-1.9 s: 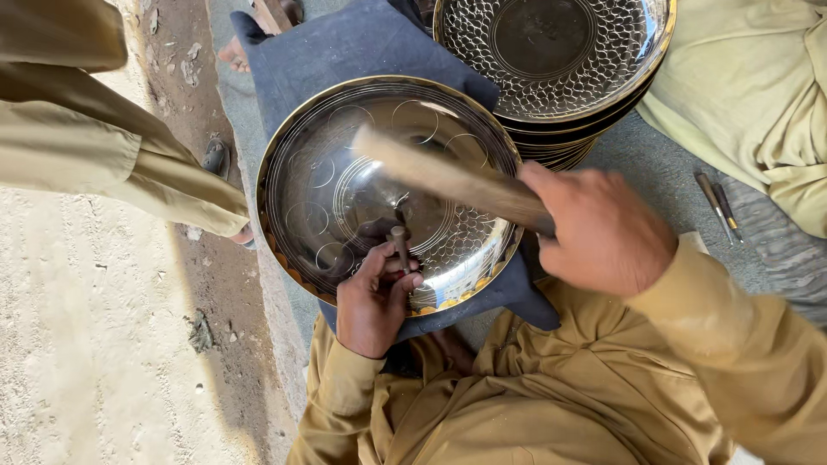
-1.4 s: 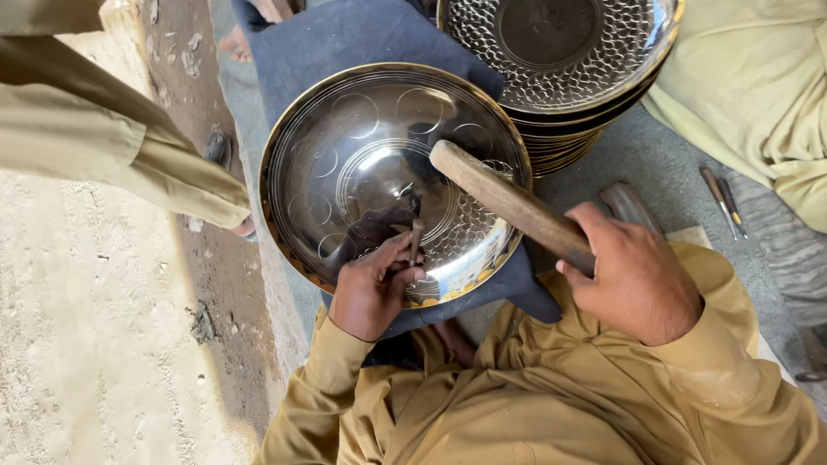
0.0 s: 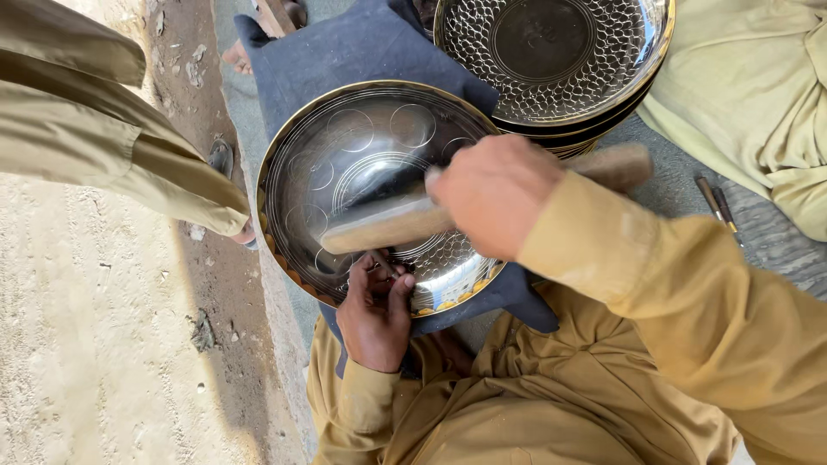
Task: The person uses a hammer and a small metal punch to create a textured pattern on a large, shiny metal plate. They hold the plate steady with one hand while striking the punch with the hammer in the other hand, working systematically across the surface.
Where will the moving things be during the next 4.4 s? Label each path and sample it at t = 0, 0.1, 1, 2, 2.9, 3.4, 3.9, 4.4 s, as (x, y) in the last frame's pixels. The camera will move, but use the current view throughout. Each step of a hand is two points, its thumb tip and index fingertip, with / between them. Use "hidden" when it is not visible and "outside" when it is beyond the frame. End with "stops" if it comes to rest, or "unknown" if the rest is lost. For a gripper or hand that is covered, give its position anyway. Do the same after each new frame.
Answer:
wooden mallet stick: (472, 204) (435, 200) (525, 225) (526, 225) (447, 177) (496, 207) (442, 180) (468, 174)
small metal punch: (384, 264) (372, 263) (400, 255) (398, 249) (380, 260) (397, 252) (377, 266) (386, 263)
left hand: (408, 278)/(380, 254) (406, 279)/(372, 260) (423, 276)/(404, 243) (418, 276)/(398, 242) (419, 272)/(384, 257) (421, 272)/(399, 240) (414, 271)/(387, 270) (419, 271)/(390, 261)
right hand: (469, 208)/(449, 190) (441, 204)/(417, 181) (554, 244)/(528, 203) (542, 259)/(545, 219) (447, 191)/(443, 184) (513, 221)/(485, 196) (432, 189)/(431, 175) (438, 193)/(447, 186)

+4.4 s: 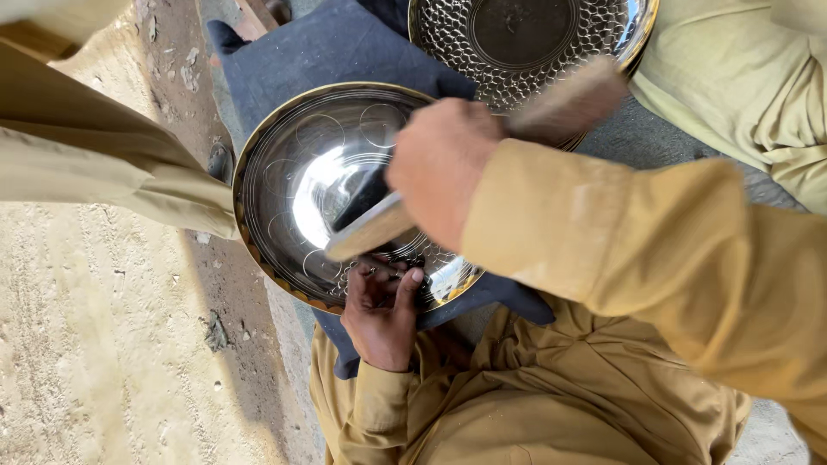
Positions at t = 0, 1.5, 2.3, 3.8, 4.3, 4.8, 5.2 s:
wooden mallet stick: (452, 174) (579, 288) (606, 275) (582, 306) (592, 257) (593, 231) (585, 311)
small metal punch: (381, 267) (428, 245) (473, 263) (486, 276) (423, 248) (441, 250) (479, 265)
left hand: (415, 273)/(385, 265) (440, 279)/(441, 238) (460, 290)/(476, 253) (464, 288)/(493, 267) (441, 272)/(423, 235) (445, 274)/(438, 230) (456, 282)/(486, 254)
right hand: (423, 196)/(432, 187) (566, 324)/(590, 307) (616, 326)/(610, 273) (588, 340)/(605, 317) (582, 297)/(615, 256) (617, 244)/(589, 204) (597, 344)/(607, 305)

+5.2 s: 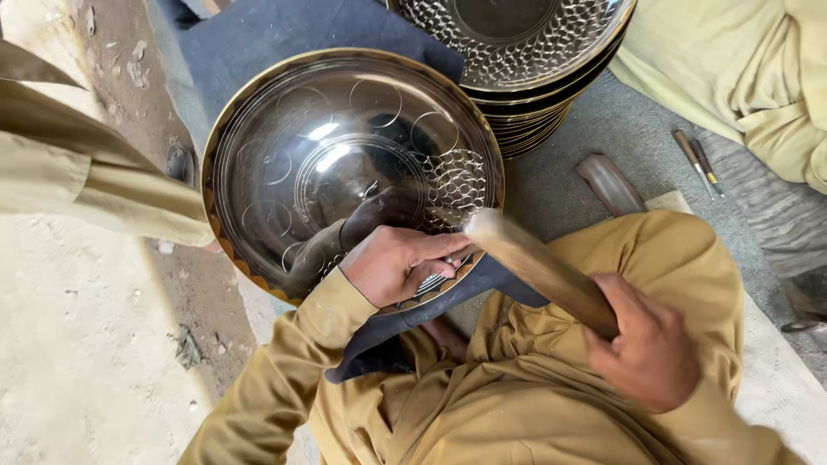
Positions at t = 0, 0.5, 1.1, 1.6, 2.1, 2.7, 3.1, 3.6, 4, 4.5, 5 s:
wooden mallet stick: (569, 291) (592, 295) (579, 240) (542, 203) (542, 182) (567, 271) (583, 289) (544, 275) (558, 234) (554, 241) (565, 262)
small metal punch: (463, 251) (481, 271) (448, 248) (393, 242) (403, 231) (440, 243) (478, 267) (467, 251) (412, 235) (403, 234) (429, 238)
left hand: (439, 269)/(469, 239) (445, 277)/(488, 262) (434, 265)/(451, 229) (415, 258)/(390, 236) (422, 252)/(403, 212) (435, 263)/(453, 228) (439, 270)/(483, 258) (438, 266)/(466, 240) (407, 252)/(403, 228) (416, 255)/(403, 213) (429, 254)/(433, 217)
right hand: (583, 322)/(591, 283) (572, 320)/(594, 295) (592, 290)/(596, 246) (558, 205)/(532, 174) (580, 222)/(564, 165) (593, 305)/(594, 266) (564, 313)/(587, 291) (565, 307)/(573, 275) (593, 277)/(587, 230) (568, 277)/(575, 226) (591, 301)/(584, 242)

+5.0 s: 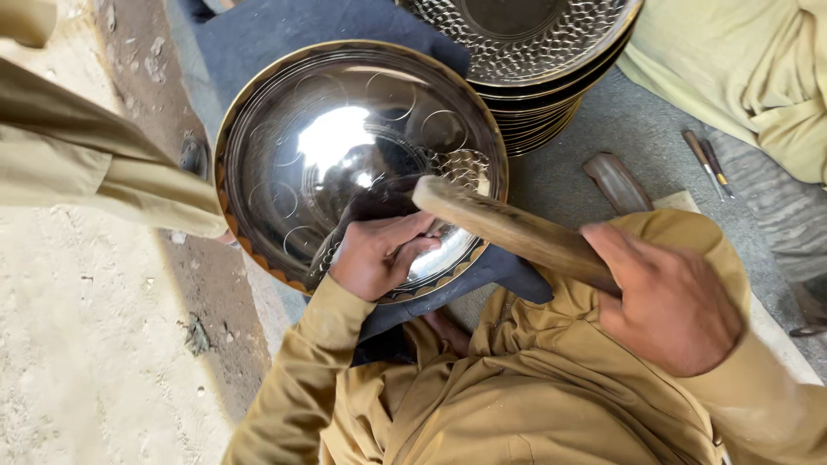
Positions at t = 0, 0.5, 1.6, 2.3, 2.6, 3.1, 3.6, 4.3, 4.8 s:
wooden mallet stick: (569, 253) (599, 279) (525, 173) (565, 225) (592, 224) (547, 202) (549, 240) (686, 242) (601, 123)
small metal punch: (433, 229) (480, 249) (370, 231) (424, 222) (440, 219) (405, 225) (215, 341) (326, 336) (328, 369)
shiny gold-rimmed metal plate: (362, 172) (362, 172) (362, 172) (362, 172) (362, 172) (362, 172) (362, 172) (362, 172) (395, 218)
left hand: (433, 245)/(437, 208) (442, 253)/(480, 240) (400, 236)/(381, 231) (419, 231)/(422, 196) (423, 240)/(442, 206) (408, 234)/(406, 214) (258, 324)/(220, 326) (330, 317)/(331, 308) (337, 354)/(324, 348)
right hand: (594, 292)/(588, 233) (557, 302)/(585, 276) (560, 198)/(534, 144) (602, 254)/(594, 207) (589, 261)/(606, 229) (582, 229)/(564, 185) (583, 246)/(572, 224) (731, 305)/(740, 237) (552, 174)/(569, 148)

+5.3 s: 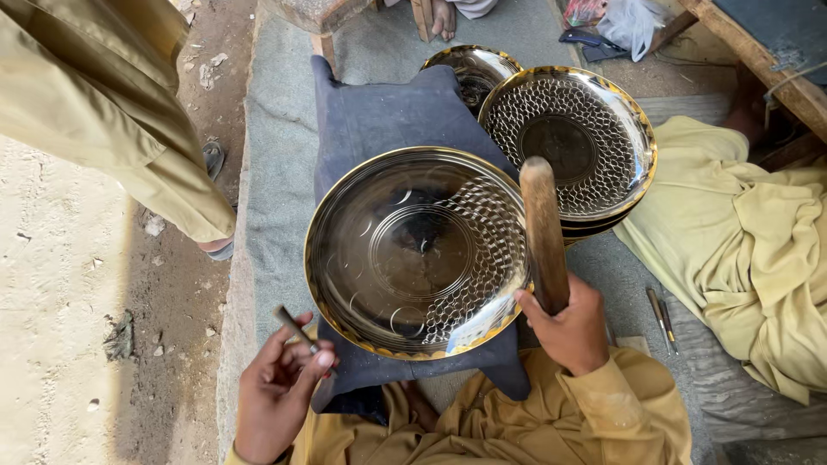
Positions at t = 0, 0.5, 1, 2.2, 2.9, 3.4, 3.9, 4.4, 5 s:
wooden mallet stick: (548, 258) (540, 244) (536, 349) (535, 302) (524, 355) (524, 350) (510, 278) (509, 256) (521, 280)
small metal punch: (301, 335) (422, 285) (457, 304) (414, 287) (470, 307) (459, 295) (402, 283) (382, 284) (423, 292)
shiny gold-rimmed metal plate: (420, 253) (409, 247) (415, 233) stops
left hand: (327, 361)/(311, 320) (425, 312)/(425, 280) (422, 310)/(461, 297) (424, 307)/(421, 281) (435, 309)/(474, 303) (426, 305)/(462, 286) (416, 296)/(408, 279) (411, 295)/(393, 284) (418, 297)/(414, 276)
right hand: (518, 294)/(528, 290) (513, 275)/(540, 257) (532, 376)/(552, 337) (559, 330)/(548, 287) (519, 385)/(542, 363) (530, 381)/(542, 342) (540, 296)/(530, 268) (508, 258)/(512, 227) (537, 272)/(528, 262)

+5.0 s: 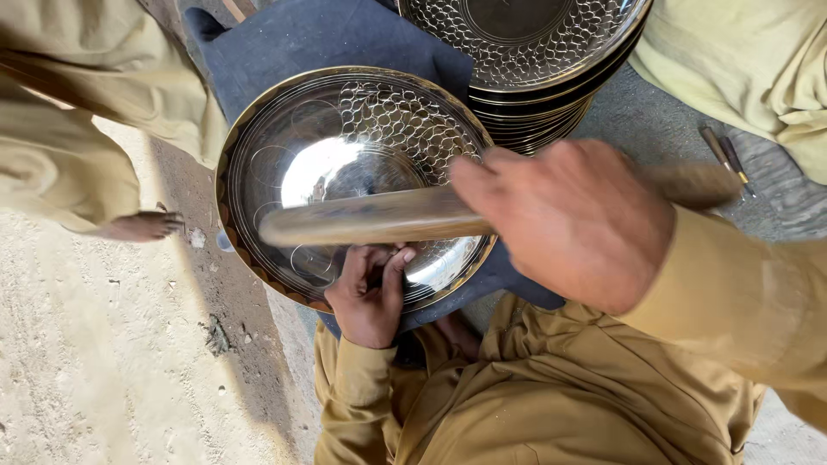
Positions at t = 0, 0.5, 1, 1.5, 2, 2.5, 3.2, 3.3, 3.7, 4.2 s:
wooden mallet stick: (491, 207) (562, 271) (552, 256) (514, 219) (475, 176) (458, 177) (544, 260) (552, 261) (523, 286) (562, 271)
small metal punch: (403, 248) (443, 241) (443, 246) (402, 241) (356, 258) (363, 257) (435, 247) (441, 252) (460, 275) (464, 258)
left hand: (402, 254)/(388, 234) (415, 261)/(437, 230) (420, 267)/(442, 236) (407, 263)/(403, 231) (394, 262)/(370, 262) (397, 256)/(371, 259) (429, 269)/(435, 236) (432, 271)/(444, 239) (431, 282)/(460, 260) (415, 265)/(465, 247)
right hand: (508, 190)/(494, 179) (561, 286)/(571, 253) (559, 295)/(572, 249) (538, 251)/(525, 201) (445, 190)/(442, 175) (432, 192)/(413, 163) (576, 300)/(566, 245) (561, 300)/(571, 261) (531, 308)/(541, 279) (548, 292)/(572, 272)

